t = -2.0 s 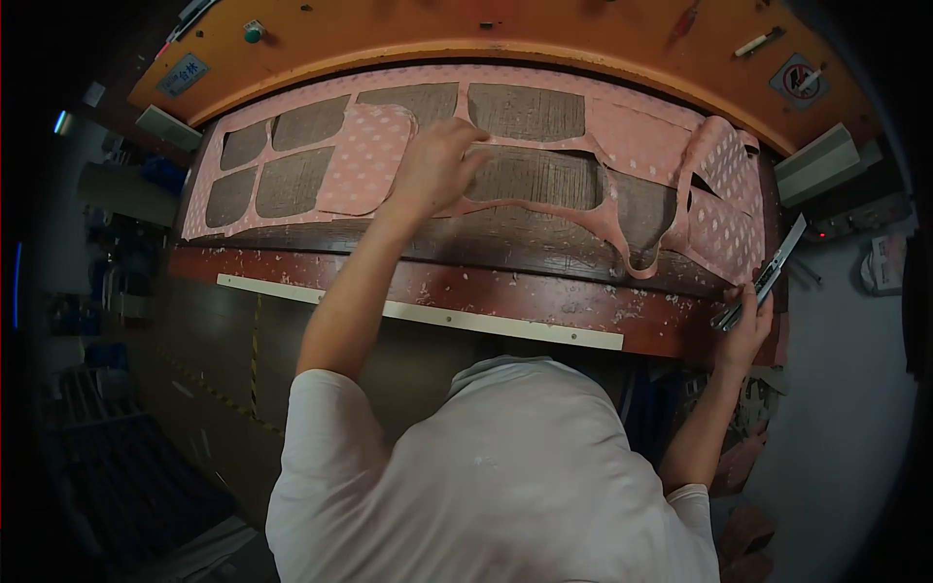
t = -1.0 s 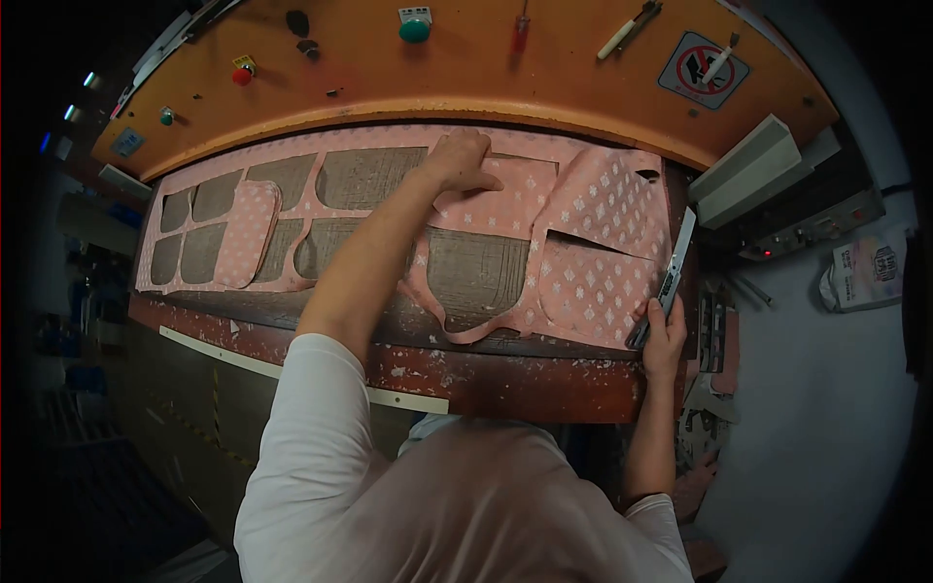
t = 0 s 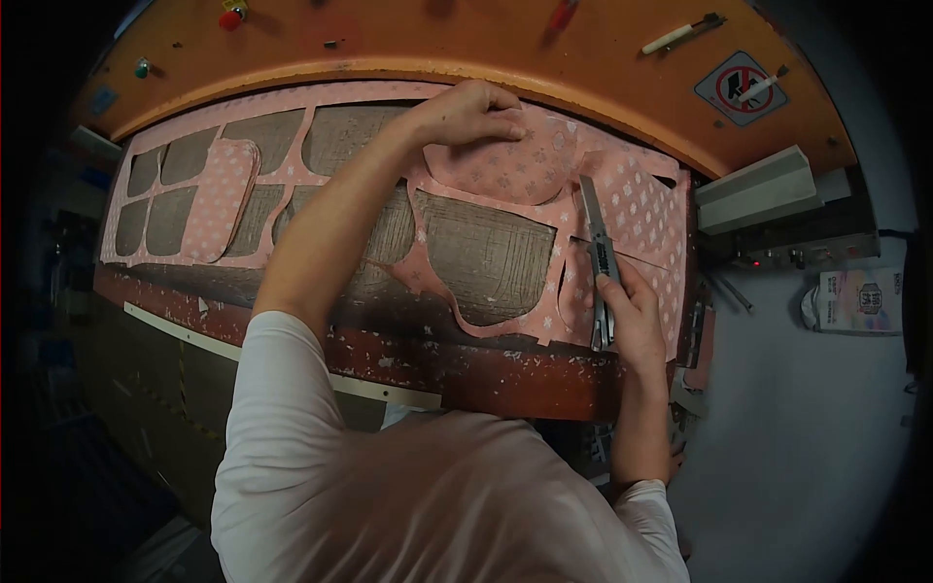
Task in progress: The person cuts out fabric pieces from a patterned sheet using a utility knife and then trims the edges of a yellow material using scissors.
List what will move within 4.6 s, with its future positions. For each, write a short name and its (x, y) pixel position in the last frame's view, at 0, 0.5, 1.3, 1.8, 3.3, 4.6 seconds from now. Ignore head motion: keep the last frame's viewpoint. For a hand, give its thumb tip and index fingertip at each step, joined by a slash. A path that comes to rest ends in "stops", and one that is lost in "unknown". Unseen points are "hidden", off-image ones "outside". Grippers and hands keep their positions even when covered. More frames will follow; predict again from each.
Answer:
utility knife: (599, 259) (543, 265) (412, 231) (417, 146) (439, 165) (445, 342)
pink fabric piece with yellow backing: (503, 160) (499, 155) (502, 147) (511, 146) (519, 165) (556, 206)
left hand: (523, 134)/(505, 130) (500, 131)/(467, 119) (514, 125)/(501, 112) (518, 123)/(515, 116) (544, 155)/(549, 144) (459, 222)/(477, 209)
right hand: (601, 278)/(592, 260) (546, 270)/(533, 267) (410, 279)/(429, 245) (404, 177)/(427, 174) (430, 200)/(454, 180) (448, 396)/(453, 361)

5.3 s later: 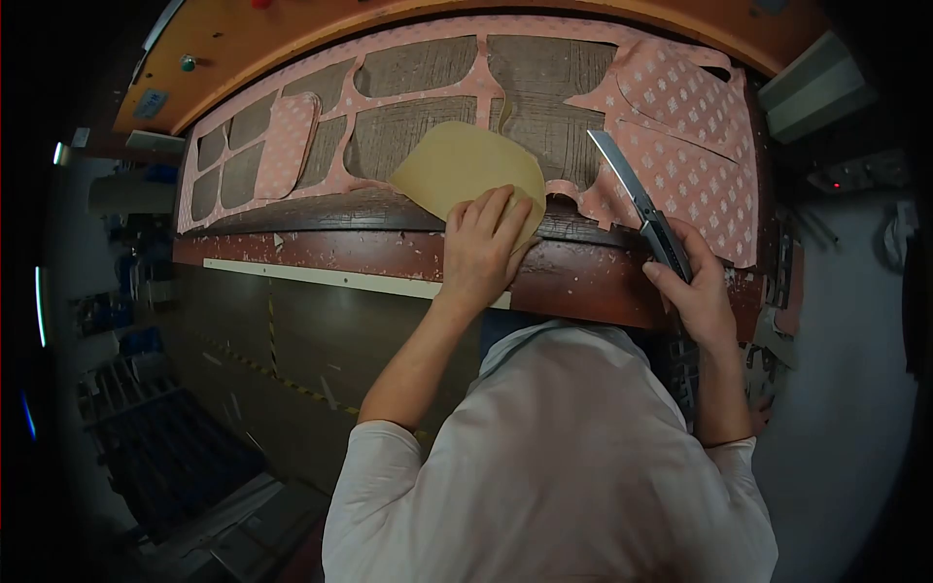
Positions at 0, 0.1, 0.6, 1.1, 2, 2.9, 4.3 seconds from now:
utility knife: (649, 216) (628, 197) (588, 226) (581, 221) (548, 202) (579, 241) (562, 194)
pink fabric piece with yellow backing: (469, 172) (471, 171) (471, 161) (461, 163) (457, 170) (468, 171) (451, 199)
left hand: (527, 236)/(526, 200) (522, 233)/(519, 206) (510, 223)/(509, 197) (502, 229)/(499, 198) (507, 236)/(502, 208) (516, 243)/(516, 215) (509, 268)/(498, 238)
right hand: (648, 268)/(655, 227) (637, 246)/(639, 213) (596, 236)/(590, 256) (586, 233)/(579, 247) (545, 201)/(542, 218) (552, 198)/(534, 195) (562, 210)/(549, 188)

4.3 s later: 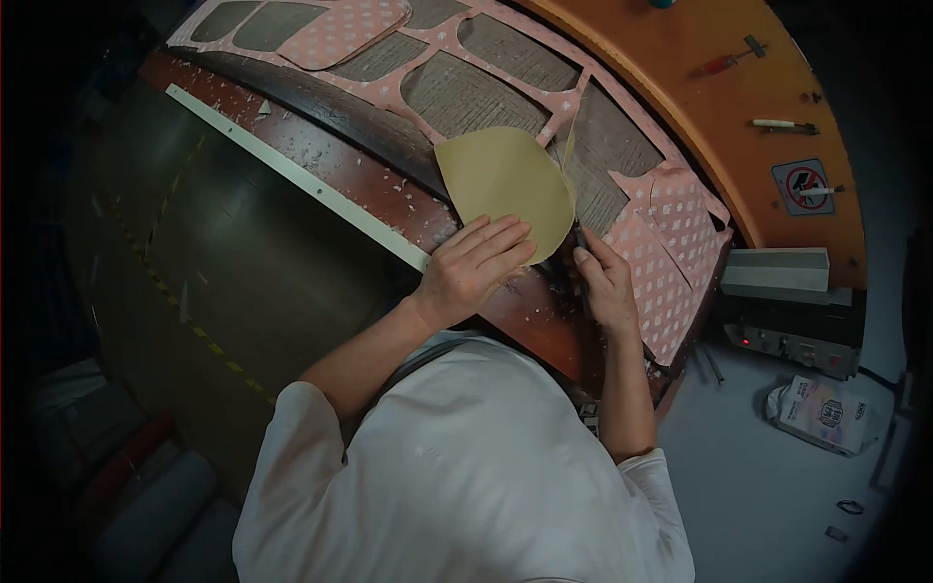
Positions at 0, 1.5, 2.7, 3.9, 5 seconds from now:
utility knife: (580, 240) (572, 255) (636, 287) (628, 304) (592, 295)
pink fabric piece with yellow backing: (506, 187) (482, 202) (490, 217) (412, 73) (360, 31)
left hand: (513, 274)/(530, 245) (511, 281)/(519, 256) (492, 289)/(512, 267) (370, 41)/(400, 37) (366, 10)/outside
right hand: (576, 252)/(569, 228) (573, 280)/(573, 247) (628, 309)/(623, 278) (620, 321)/(622, 290) (578, 306)/(593, 282)

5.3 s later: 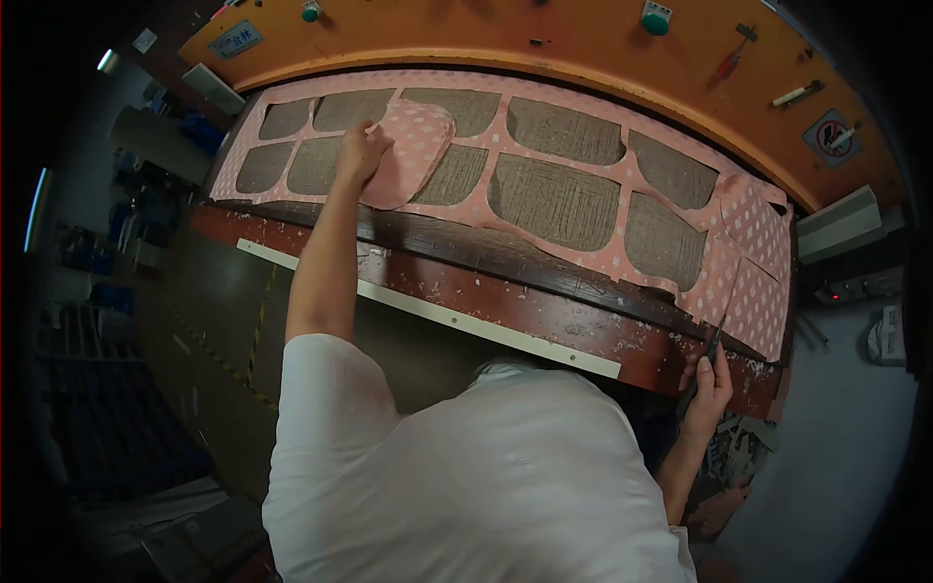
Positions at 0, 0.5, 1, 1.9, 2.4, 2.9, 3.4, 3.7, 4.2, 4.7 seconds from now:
utility knife: (714, 343) (728, 365) (785, 353) (825, 291) (811, 251) (808, 248) (807, 244) (811, 250) (806, 245) (800, 247)
pink fabric piece with yellow backing: (755, 223) (755, 223) (755, 223) (765, 236) (768, 239) (763, 238) stops
left hand: (387, 137)/(367, 118) (394, 130)/(379, 116) (740, 244)/(738, 230) (780, 216)/(771, 205) (781, 225)/(777, 219) (779, 217)/(768, 210) stops
right hand: (704, 359)/(711, 334) (727, 364)/(735, 342) (779, 364)/(784, 345) (826, 304)/(830, 284) (816, 266)/(814, 248) (813, 263)/(811, 245) (814, 262)/(810, 242) (817, 271)/(813, 251) (813, 267)/(807, 245) (809, 267)/(801, 257)

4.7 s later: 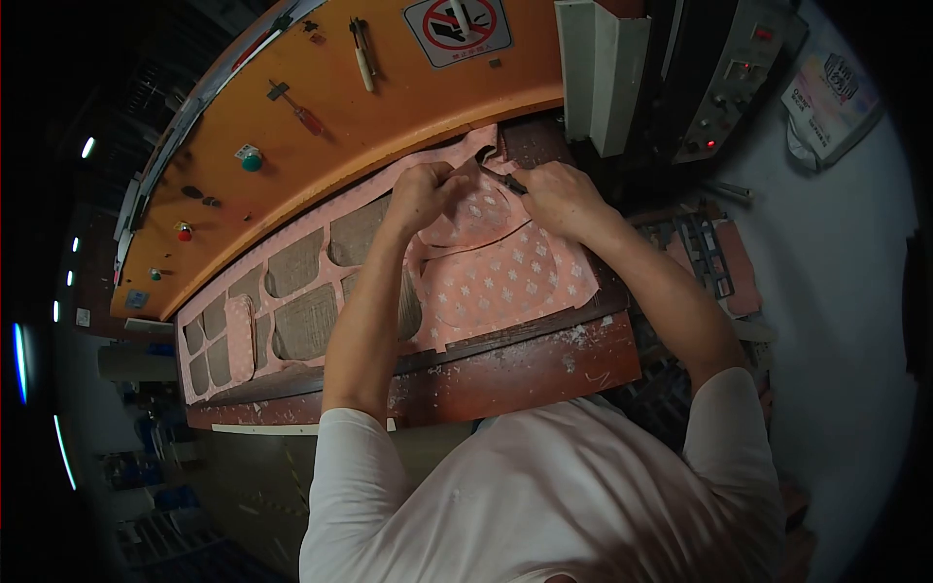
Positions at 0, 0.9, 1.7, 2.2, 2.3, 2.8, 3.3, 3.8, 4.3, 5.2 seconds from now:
utility knife: (507, 181) (513, 195) (511, 199) (514, 220) (532, 220) (478, 293) (410, 220) (406, 208) (413, 216) (435, 228)
pink fabric piece with yellow backing: (472, 211) (463, 212) (450, 205) (436, 190) (444, 192) (458, 194) (463, 190) (464, 190) (475, 190) (481, 194)
left hand: (460, 180)/(452, 182) (458, 183)/(453, 181) (448, 178)/(450, 175) (432, 151)/(439, 150) (448, 156)/(448, 146) (472, 168)/(462, 160) (472, 165)/(463, 156) (471, 163)/(460, 158) (482, 164)/(495, 147) (496, 167)/(503, 150)
right hand: (537, 189)/(527, 185) (541, 207)/(533, 199) (526, 218)/(529, 207) (517, 239)/(534, 220) (534, 238)/(553, 208) (485, 335)/(496, 296) (417, 250)/(426, 219) (410, 235)/(420, 214) (419, 242)/(427, 217) (443, 249)/(450, 228)

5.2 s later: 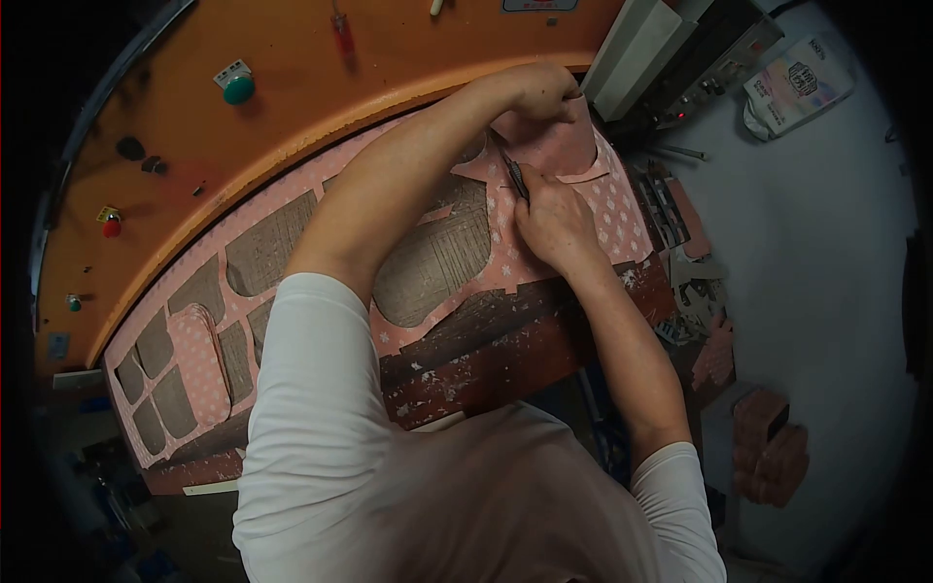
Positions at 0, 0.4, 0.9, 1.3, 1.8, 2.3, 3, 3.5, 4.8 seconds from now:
utility knife: (515, 175) (546, 199) (614, 283) (665, 245) (632, 186) (638, 191) (624, 187) (616, 198) (669, 215)
pink patterned fabric sheet with cutouts: (433, 214) (433, 214) (433, 214) (433, 214) (433, 214) (433, 214) (433, 214) (433, 214) (430, 237)
pink fabric piece with yellow backing: (554, 143) (571, 131) (564, 139) (578, 134) (609, 129) (605, 129) (604, 139) (590, 151) (650, 62)
left hand: (576, 118)/(571, 103) (616, 111)/(609, 93) (573, 121)/(580, 102) (585, 114)/(585, 104) (607, 119)/(600, 104) (593, 123)/(586, 112) (593, 134)/(588, 124) (570, 142)/(572, 133) (641, 42)/(631, 25)
right hand: (530, 198)/(530, 176) (560, 221)/(556, 186) (619, 312)/(616, 276) (668, 263)/(658, 242) (634, 190)/(619, 187) (638, 189)/(622, 188) (626, 189)/(613, 189) (621, 213)/(607, 215) (688, 236)/(665, 204)

